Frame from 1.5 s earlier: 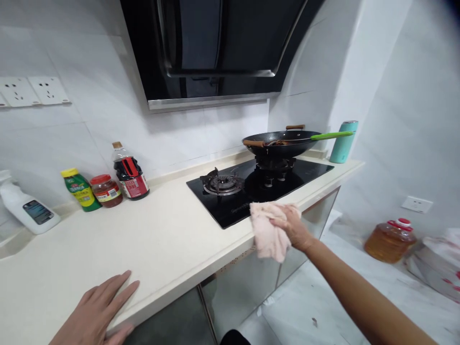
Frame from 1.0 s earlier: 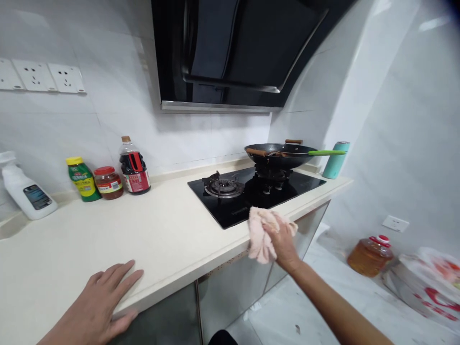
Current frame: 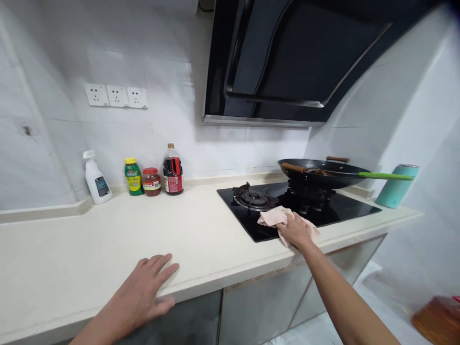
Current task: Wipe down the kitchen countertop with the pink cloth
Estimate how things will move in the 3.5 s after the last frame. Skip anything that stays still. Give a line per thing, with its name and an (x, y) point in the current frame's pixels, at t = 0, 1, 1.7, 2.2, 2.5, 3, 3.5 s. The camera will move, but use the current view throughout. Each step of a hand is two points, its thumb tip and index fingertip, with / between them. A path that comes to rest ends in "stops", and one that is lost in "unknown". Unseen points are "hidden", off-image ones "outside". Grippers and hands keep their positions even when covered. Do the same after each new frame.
pink cloth: (283, 222) (191, 251) (207, 256) (221, 261) (268, 240) (223, 247) (209, 224)
left hand: (166, 296)/(177, 269) (170, 307)/(169, 275) (172, 306)/(170, 270) (172, 307)/(168, 272) (170, 306)/(168, 271) stops
right hand: (277, 222)/(282, 214) (198, 239)/(190, 237) (227, 222)/(228, 217) (233, 237)/(234, 239) (266, 213)/(264, 211) (239, 228)/(239, 220) (199, 227)/(204, 218)

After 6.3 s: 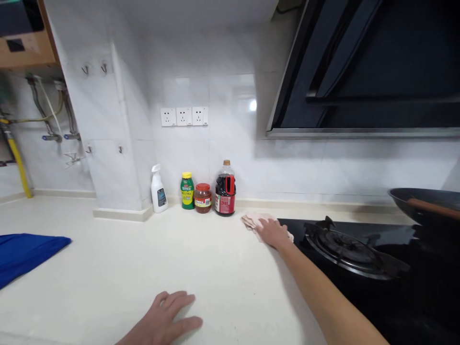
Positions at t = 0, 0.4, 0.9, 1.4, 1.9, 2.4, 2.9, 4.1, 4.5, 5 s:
pink cloth: (263, 226) (275, 251) (300, 303) (217, 259) (264, 279) outside outside outside (240, 296) (225, 325)
right hand: (254, 225)/(255, 220) (274, 258)/(273, 247) (305, 312)/(296, 292) (208, 267)/(210, 254) (270, 298)/(266, 278) outside outside outside (242, 308)/(242, 279) (292, 305)/(287, 285)

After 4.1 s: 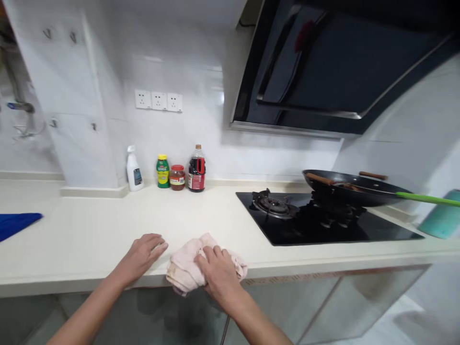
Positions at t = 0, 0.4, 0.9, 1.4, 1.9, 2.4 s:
pink cloth: (200, 264) (205, 230) (195, 245) (200, 220) (171, 201) (143, 207)
left hand: (165, 247)/(165, 245) (164, 246)/(165, 249) (176, 237)/(179, 231) (225, 224)/(218, 216) (187, 198)/(180, 196) (166, 203)/(157, 200)
right hand: (206, 281)/(200, 260) (206, 236)/(207, 221) (237, 236)/(237, 230) (235, 245)/(237, 232) (238, 248)/(238, 233) unknown

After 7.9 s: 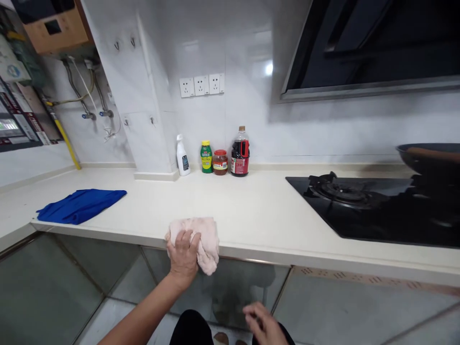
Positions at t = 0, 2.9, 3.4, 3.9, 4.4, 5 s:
pink cloth: (195, 241) (347, 251) (378, 256) (279, 251) (287, 253) (225, 247)
left hand: (197, 246)/(199, 234) (193, 227)/(194, 219) (198, 227)/(194, 220) (194, 230)/(193, 222) (196, 231)/(196, 224) (191, 235)/(191, 223)
right hand: (245, 312)/(241, 315) (351, 270)/(349, 243) (382, 273)/(374, 249) (288, 265)/(277, 240) (287, 264)/(285, 241) (234, 257)/(225, 237)

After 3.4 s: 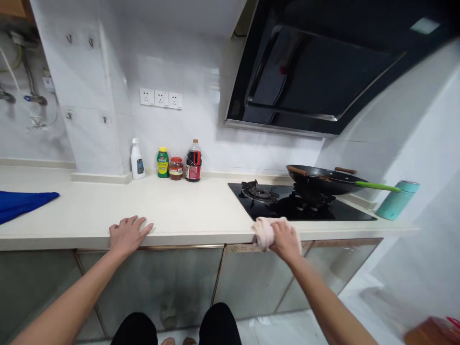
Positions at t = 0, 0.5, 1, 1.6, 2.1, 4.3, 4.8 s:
pink cloth: (272, 233) (217, 239) (222, 240) (174, 242) (179, 239) (74, 250) (85, 273)
left hand: (150, 227)/(147, 222) (146, 230)/(145, 224) (148, 229)/(148, 225) (143, 234)/(143, 224) (176, 266)/(187, 237) (81, 265)/(85, 237) (89, 269)/(75, 251)
right hand: (273, 244)/(270, 229) (223, 249)/(216, 231) (222, 248)/(222, 231) (182, 249)/(175, 233) (178, 253)/(174, 232) unknown

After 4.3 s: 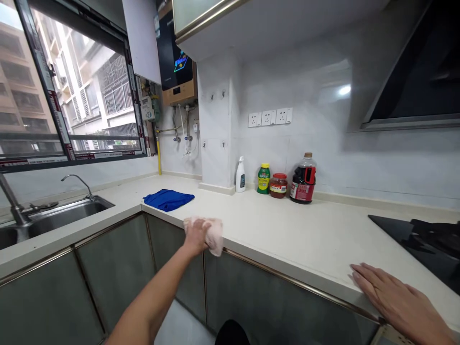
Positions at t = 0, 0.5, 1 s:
pink cloth: (206, 233) (208, 253) (308, 309)
left hand: (209, 246)/(211, 226) (210, 251)/(204, 233) (304, 315)/(306, 296)

